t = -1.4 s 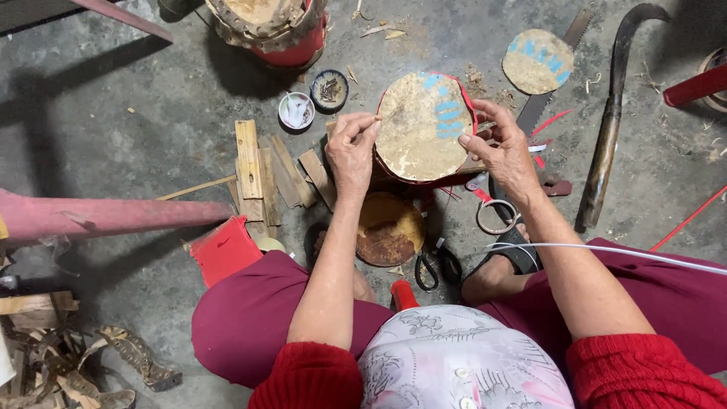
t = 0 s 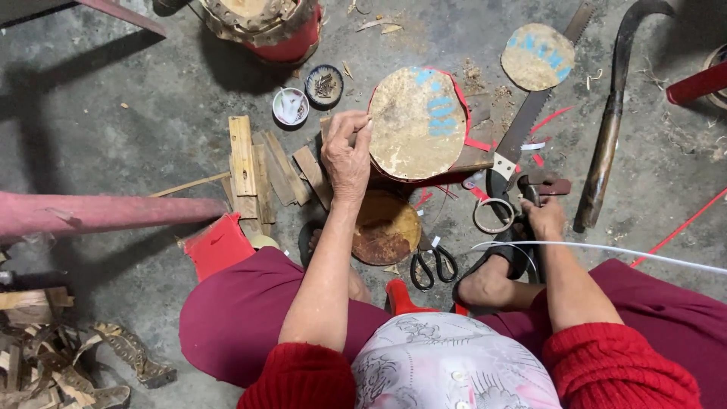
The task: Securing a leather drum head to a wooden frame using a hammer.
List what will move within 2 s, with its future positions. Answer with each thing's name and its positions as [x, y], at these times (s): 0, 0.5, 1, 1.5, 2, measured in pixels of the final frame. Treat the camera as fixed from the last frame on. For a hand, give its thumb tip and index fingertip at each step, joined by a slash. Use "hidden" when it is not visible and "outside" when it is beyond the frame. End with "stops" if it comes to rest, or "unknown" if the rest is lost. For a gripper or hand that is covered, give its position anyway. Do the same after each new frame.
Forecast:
claw hammer with dark handle: [534, 218] [537, 202] [564, 111] [408, 104] [408, 104]
right hand: [523, 201]/[540, 201] [532, 198]/[541, 197] [546, 107]/[551, 102] [401, 129]/[396, 92] [403, 126]/[399, 94]

